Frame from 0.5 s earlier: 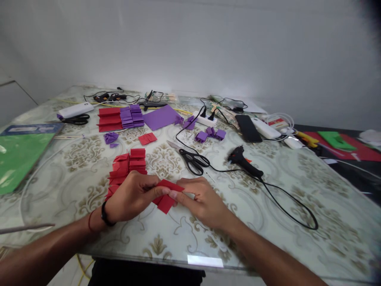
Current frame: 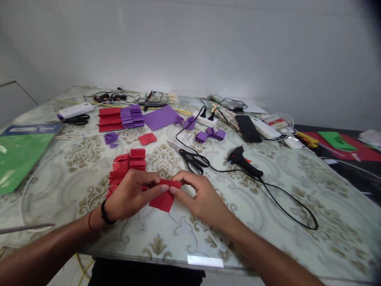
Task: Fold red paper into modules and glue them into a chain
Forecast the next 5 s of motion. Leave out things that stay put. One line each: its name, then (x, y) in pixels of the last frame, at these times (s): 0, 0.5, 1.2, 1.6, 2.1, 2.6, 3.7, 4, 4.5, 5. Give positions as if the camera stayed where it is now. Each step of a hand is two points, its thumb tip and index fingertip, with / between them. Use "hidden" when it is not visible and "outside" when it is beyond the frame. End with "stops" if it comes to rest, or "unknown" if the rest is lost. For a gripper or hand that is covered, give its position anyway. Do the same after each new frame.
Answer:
red paper strip: (165, 195) (167, 195) (167, 197) (168, 198) (166, 195) (170, 196) (171, 190) (170, 197) (166, 186) (173, 183)
left hand: (167, 185)/(155, 199) (167, 189)/(169, 190) (167, 191)/(168, 192) (166, 193)/(169, 194) (163, 193)/(164, 193) (169, 197)/(170, 197) (164, 189)/(165, 188) (168, 196)/(169, 197) (162, 183)/(164, 185) (163, 193)/(171, 195)
right hand: (170, 187)/(172, 191) (173, 189)/(175, 193) (176, 196)/(181, 198) (174, 193)/(176, 196) (180, 195)/(182, 197) (172, 195)/(174, 197) (179, 189)/(183, 193) (177, 197)/(181, 200) (175, 174)/(174, 192) (178, 177)/(178, 189)

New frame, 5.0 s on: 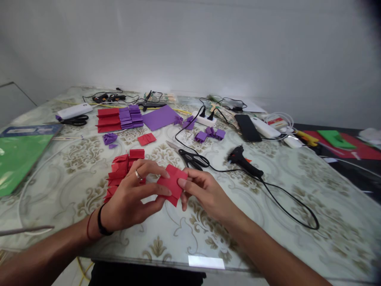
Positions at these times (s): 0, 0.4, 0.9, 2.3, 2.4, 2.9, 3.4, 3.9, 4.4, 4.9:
red paper strip: (173, 184) (168, 183) (171, 195) (169, 196) (170, 197) (183, 190) (168, 187) (169, 198) (168, 201) (168, 197)
left hand: (163, 194)/(170, 196) (163, 182)/(162, 175) (170, 196)/(170, 199) (166, 199)/(165, 197) (164, 198)/(165, 196) (158, 185)/(157, 186) (164, 185)/(163, 192) (168, 193)/(169, 198) (165, 198)/(164, 204) (165, 191)/(165, 194)
right hand: (178, 178)/(178, 189) (171, 187)/(177, 193) (173, 196)/(175, 198) (171, 199)/(174, 203) (173, 199)/(177, 204) (184, 187)/(192, 195) (173, 190)/(180, 195) (172, 192)/(174, 196) (179, 199)/(179, 201) (173, 194)/(172, 194)

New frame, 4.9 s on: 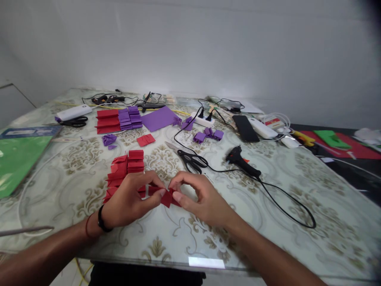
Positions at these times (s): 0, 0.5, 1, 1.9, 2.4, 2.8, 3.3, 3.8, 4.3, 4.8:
red paper strip: (167, 197) (166, 194) (163, 193) (166, 189) (166, 185) (166, 182) (165, 181) (167, 183) (164, 181) (168, 180)
left hand: (164, 191)/(164, 195) (163, 188)/(163, 192) (165, 191)/(167, 193) (166, 191)/(167, 192) (166, 190)/(166, 186) (165, 189)/(165, 176) (161, 189)/(162, 172) (164, 192)/(164, 174) (162, 190)/(159, 174) (163, 189)/(161, 169)

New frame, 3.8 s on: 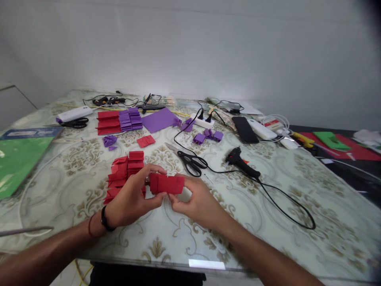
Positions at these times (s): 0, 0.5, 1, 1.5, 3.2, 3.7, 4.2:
right hand: (170, 196)/(168, 194) (174, 195)/(175, 195) (173, 191)/(172, 192) (169, 193)/(168, 194) (173, 194)/(178, 197) (172, 195)/(174, 197) (173, 199)/(177, 200)

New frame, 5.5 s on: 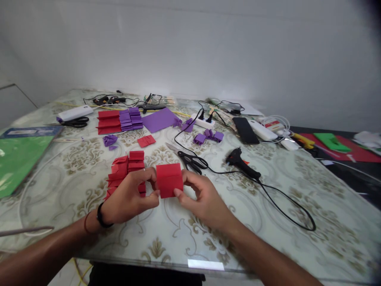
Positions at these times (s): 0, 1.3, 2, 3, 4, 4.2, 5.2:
red paper strip: (169, 180) (166, 200) (162, 186) (166, 183) (165, 180) (164, 178) (167, 178)
left hand: (158, 191)/(160, 192) (171, 198)/(171, 205) (166, 188)/(170, 188) (165, 189)/(169, 179) unknown
right hand: (174, 190)/(177, 192) (174, 198)/(176, 201) (174, 187)/(175, 187) (166, 194)/(167, 178) (169, 187)/(168, 185) (172, 183)/(168, 183) (174, 185)/(173, 184)

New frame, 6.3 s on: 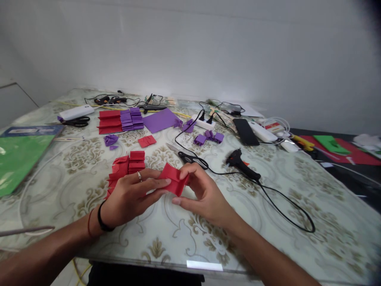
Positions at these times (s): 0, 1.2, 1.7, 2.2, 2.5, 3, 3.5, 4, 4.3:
red paper strip: (173, 180) (167, 185) (161, 205) (164, 196) (163, 193) (166, 195) (166, 195) (164, 193) (167, 186)
left hand: (165, 188)/(171, 187) (166, 187)/(166, 164) (163, 202)/(165, 192) (167, 201)/(166, 185) (167, 196)/(167, 182) (163, 195)/(168, 185) (165, 191)/(164, 181) (160, 175)/(162, 178) (169, 207)/(172, 180)
right hand: (171, 200)/(180, 181) (165, 197)/(176, 196) (161, 215)/(166, 213) (164, 204)/(170, 201) (165, 199)/(170, 198) (168, 197)/(173, 199) (176, 190)/(173, 192) (169, 223)/(170, 197) (175, 195)/(181, 190)

